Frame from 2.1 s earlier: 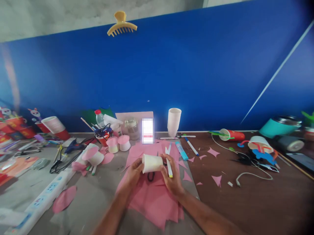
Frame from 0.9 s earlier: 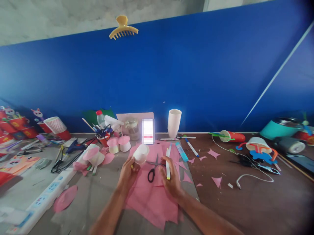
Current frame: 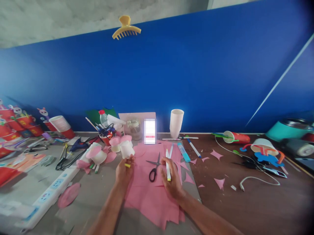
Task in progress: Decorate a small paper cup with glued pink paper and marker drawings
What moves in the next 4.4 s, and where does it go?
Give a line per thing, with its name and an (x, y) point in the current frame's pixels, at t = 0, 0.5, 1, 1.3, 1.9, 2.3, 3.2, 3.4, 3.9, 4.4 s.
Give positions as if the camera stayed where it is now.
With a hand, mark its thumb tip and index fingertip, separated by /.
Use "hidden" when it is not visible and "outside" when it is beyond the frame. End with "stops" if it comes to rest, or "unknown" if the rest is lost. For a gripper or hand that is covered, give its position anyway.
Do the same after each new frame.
small white paper cup: (127, 149) (129, 153) (125, 154) (131, 154) (124, 157) (121, 153) stops
pink paper circle: (140, 151) (140, 151) (140, 151) (140, 151) (140, 151) (140, 151) (140, 151) (139, 151) (144, 156) (154, 170)
left hand: (128, 159)/(127, 156) (124, 154)/(121, 156) (112, 155)/(107, 154) (128, 154)/(127, 150) (113, 153)/(116, 153) (106, 152)/(107, 150) (139, 161)/(143, 160) (138, 161)/(141, 161) (137, 155)/(137, 161) (147, 161)/(142, 168)

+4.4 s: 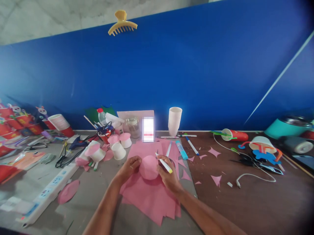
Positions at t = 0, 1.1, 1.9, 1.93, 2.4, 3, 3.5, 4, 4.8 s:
yellow marker cap: hidden (133, 159) (125, 156) (124, 156) (132, 157) (144, 159) (148, 163) (151, 165) (159, 149)
pink paper circle: (149, 167) (143, 156) (144, 169) stops
left hand: (144, 159)/(140, 165) (139, 161)/(137, 149) (132, 157)/(128, 147) (131, 156)/(127, 147) (146, 161)/(146, 154) (146, 160)/(149, 159) (146, 161)/(147, 164) (151, 163)/(150, 167) (136, 154)/(138, 152)
right hand: (157, 164)/(157, 158) (161, 164)/(159, 160) (161, 163)/(159, 159) (161, 163)/(159, 159) (161, 164)/(158, 162) (165, 159)/(158, 157) (167, 156)/(160, 164) (162, 158)/(158, 166) (161, 159)/(157, 156)

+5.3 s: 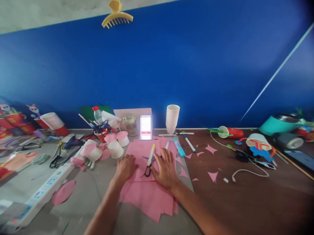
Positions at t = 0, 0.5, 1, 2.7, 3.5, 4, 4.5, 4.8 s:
white marker with yellow end: (151, 156) (140, 151) stops
yellow marker cap: (153, 147) (142, 145) stops
pink paper circle: (140, 168) (140, 173) (139, 172) (149, 156) (146, 160) stops
left hand: (135, 164)/(134, 160) (139, 166)/(137, 162) (136, 168)/(142, 160) (148, 161)/(147, 156) (149, 162)/(147, 166) (146, 161)/(147, 164) (149, 161)/(148, 163) (150, 161)/(148, 163)
right hand: (153, 165)/(153, 154) (153, 165)/(152, 157) (150, 169)/(148, 160) (162, 155)/(160, 157) (154, 167)/(150, 163) (157, 162)/(157, 164) (156, 161)/(156, 156) (155, 162)/(154, 157)

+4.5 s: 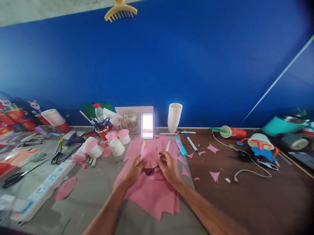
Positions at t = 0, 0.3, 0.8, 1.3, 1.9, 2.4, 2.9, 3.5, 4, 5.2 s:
pink paper circle: (151, 158) (150, 158) (151, 158) (149, 158) (150, 155) (152, 156) (151, 159) (151, 158) (149, 160) (135, 149)
left hand: (151, 160)/(150, 161) (152, 159)/(149, 161) (156, 163)/(153, 159) (153, 165)/(151, 153) (155, 162)/(150, 168) (148, 159)/(144, 165) (152, 161)/(148, 169) (154, 163)/(150, 163) (151, 163)/(149, 168) (138, 152)/(136, 160)
right hand: (158, 159)/(157, 155) (157, 160)/(155, 155) (159, 161)/(155, 154) (156, 160)/(156, 160) (157, 160)/(159, 167) (156, 159)/(159, 166) (156, 159)/(159, 166) (155, 161)/(159, 167) (154, 161)/(160, 168) (161, 158)/(159, 156)

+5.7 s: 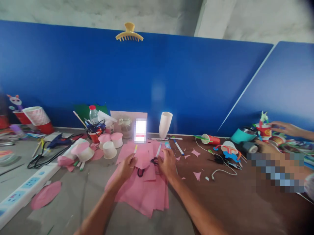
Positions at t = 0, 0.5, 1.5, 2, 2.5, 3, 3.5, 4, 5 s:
pink paper circle: (142, 159) (148, 183) (154, 187) stops
clear and teal glue stick: (168, 147) (169, 153) (157, 172) (162, 166) (153, 150) (160, 156) (161, 160) stops
teal glue stick cap: (167, 144) (166, 144) (164, 173) (169, 174) (193, 157) (175, 178) (170, 180) (169, 184) (170, 188)
left hand: (138, 158)/(137, 160) (146, 183)/(150, 172) (152, 179)/(155, 174) (155, 182)/(155, 180) (141, 159)/(141, 169) (149, 172)/(152, 168) (156, 176)/(158, 174) (156, 176)/(157, 172) (155, 174)/(158, 172)
right hand: (160, 155)/(160, 151) (171, 155)/(175, 149) (166, 169)/(161, 175) (168, 170)/(166, 180) (191, 159)/(189, 156) (164, 179)/(163, 175) (161, 178)/(159, 182) (162, 181)/(161, 179) (162, 179)/(161, 182)

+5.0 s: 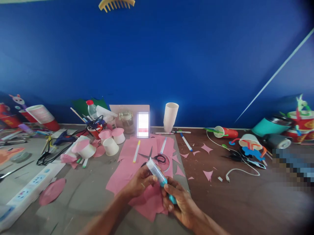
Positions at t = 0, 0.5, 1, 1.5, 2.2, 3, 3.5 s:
clear and teal glue stick: (157, 173) (157, 174) (158, 175) (159, 175) (157, 174) (179, 160) (178, 164)
teal glue stick cap: (172, 198) (174, 195) (172, 196) (171, 198) (172, 196) (190, 182) (192, 184)
left hand: (156, 177)/(160, 172) (159, 181)/(163, 176) (159, 182)/(164, 178) (159, 181)/(163, 178) (159, 180)/(163, 176) (156, 184)/(159, 183) (151, 192)/(162, 193)
right hand: (164, 183)/(164, 184) (167, 180)/(164, 188) (164, 177)/(161, 192) (165, 174)/(160, 196) (170, 173)/(160, 194) (185, 169)/(183, 160) (187, 175)/(183, 163)

